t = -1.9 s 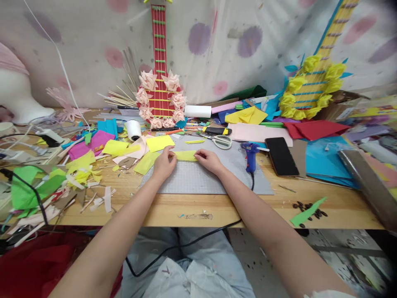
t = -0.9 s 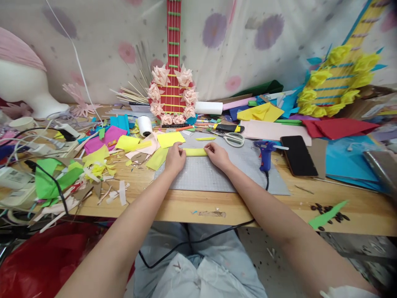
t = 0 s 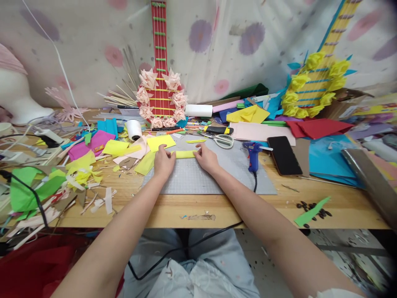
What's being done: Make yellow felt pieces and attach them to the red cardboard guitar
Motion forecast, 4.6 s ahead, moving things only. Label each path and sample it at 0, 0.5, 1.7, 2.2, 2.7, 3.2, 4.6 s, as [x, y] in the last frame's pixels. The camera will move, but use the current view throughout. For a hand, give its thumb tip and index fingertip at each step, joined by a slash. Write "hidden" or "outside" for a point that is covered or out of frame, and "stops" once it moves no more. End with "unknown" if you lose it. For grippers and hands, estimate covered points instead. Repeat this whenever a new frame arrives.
left hand: [173, 153]/[168, 146] [172, 154]/[167, 145] [182, 155]/[175, 153] [175, 156]/[174, 154] [175, 154]/[172, 150] [177, 156]/[177, 150] [183, 154]/[177, 145]
right hand: [195, 153]/[196, 147] [194, 151]/[196, 148] [184, 154]/[195, 150] [197, 155]/[196, 151] [198, 155]/[196, 151] [192, 156]/[188, 146] [191, 156]/[187, 158]

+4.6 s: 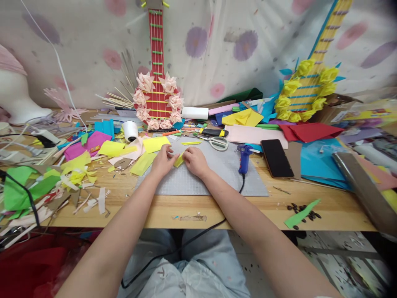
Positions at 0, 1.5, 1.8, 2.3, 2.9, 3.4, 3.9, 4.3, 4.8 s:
yellow felt piece: [179, 161] [179, 152] stops
left hand: [178, 156]/[172, 147] [172, 158]/[173, 159] [175, 157]/[172, 159] [174, 157]/[172, 159] [175, 158]/[177, 158] [176, 159]/[177, 157] [176, 158]/[176, 158] [170, 158]/[175, 157] [171, 158]/[175, 156]

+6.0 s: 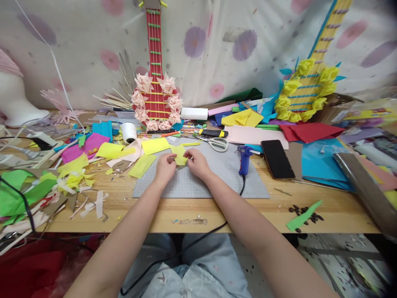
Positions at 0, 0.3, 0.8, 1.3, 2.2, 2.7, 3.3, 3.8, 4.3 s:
left hand: [173, 163]/[176, 155] [169, 164]/[176, 156] [180, 161]/[182, 153] [178, 160]/[179, 153] [179, 159]/[178, 151] [179, 160]/[178, 157] [178, 162]/[177, 160] [173, 161]/[176, 161] [181, 165]/[177, 161]
right hand: [192, 161]/[185, 157] [191, 164]/[182, 158] [188, 163]/[183, 158] [183, 163]/[182, 156] [183, 162]/[182, 158] [183, 163]/[181, 158] [183, 163]/[181, 158] [183, 163]/[181, 158] [189, 160]/[182, 156]

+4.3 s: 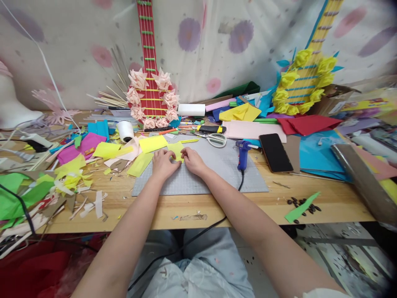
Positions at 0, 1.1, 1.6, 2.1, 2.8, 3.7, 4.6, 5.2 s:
left hand: [180, 162]/[175, 159] [177, 151]/[177, 153] [180, 167]/[180, 156] [167, 158]/[174, 156] [171, 162]/[174, 157] [171, 160]/[173, 156] [168, 162]/[172, 158] [169, 164]/[175, 162]
right hand: [187, 157]/[180, 153] [204, 148]/[203, 142] [198, 150]/[193, 145] [176, 166]/[179, 157] [180, 159]/[176, 157] [180, 157]/[176, 154] [184, 159]/[181, 158] [180, 157]/[181, 159]

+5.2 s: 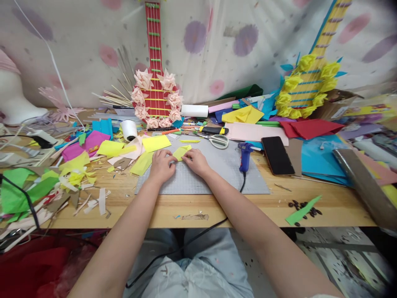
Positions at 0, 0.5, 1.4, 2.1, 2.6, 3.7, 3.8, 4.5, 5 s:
left hand: [172, 164]/[177, 162] [173, 163]/[177, 163] [174, 164]/[181, 161] [174, 164]/[182, 162] [175, 165]/[183, 162] [181, 160]/[182, 159] [184, 160]/[185, 159] [184, 155]/[184, 150] [183, 154]/[183, 146]
right hand: [182, 158]/[183, 159] [183, 157]/[185, 158] [183, 157]/[185, 157] [190, 156]/[188, 154] [190, 156]/[188, 154] [194, 153]/[190, 150] [192, 155]/[187, 152] stops

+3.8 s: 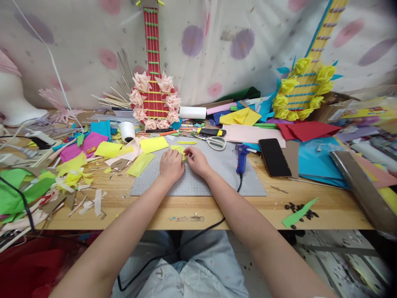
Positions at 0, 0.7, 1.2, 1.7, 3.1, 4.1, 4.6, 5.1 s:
left hand: [181, 162]/[182, 160] [181, 156]/[182, 151] [181, 155]/[180, 147] [181, 155]/[182, 153] [175, 158]/[181, 156] [171, 157]/[175, 149] [173, 158]/[177, 148] [174, 152]/[179, 146]
right hand: [189, 157]/[184, 153] [186, 158]/[186, 153] [187, 157]/[185, 152] [187, 157]/[185, 153] [189, 158]/[184, 154] [192, 155]/[190, 148] [192, 155]/[190, 147] [194, 154]/[193, 146]

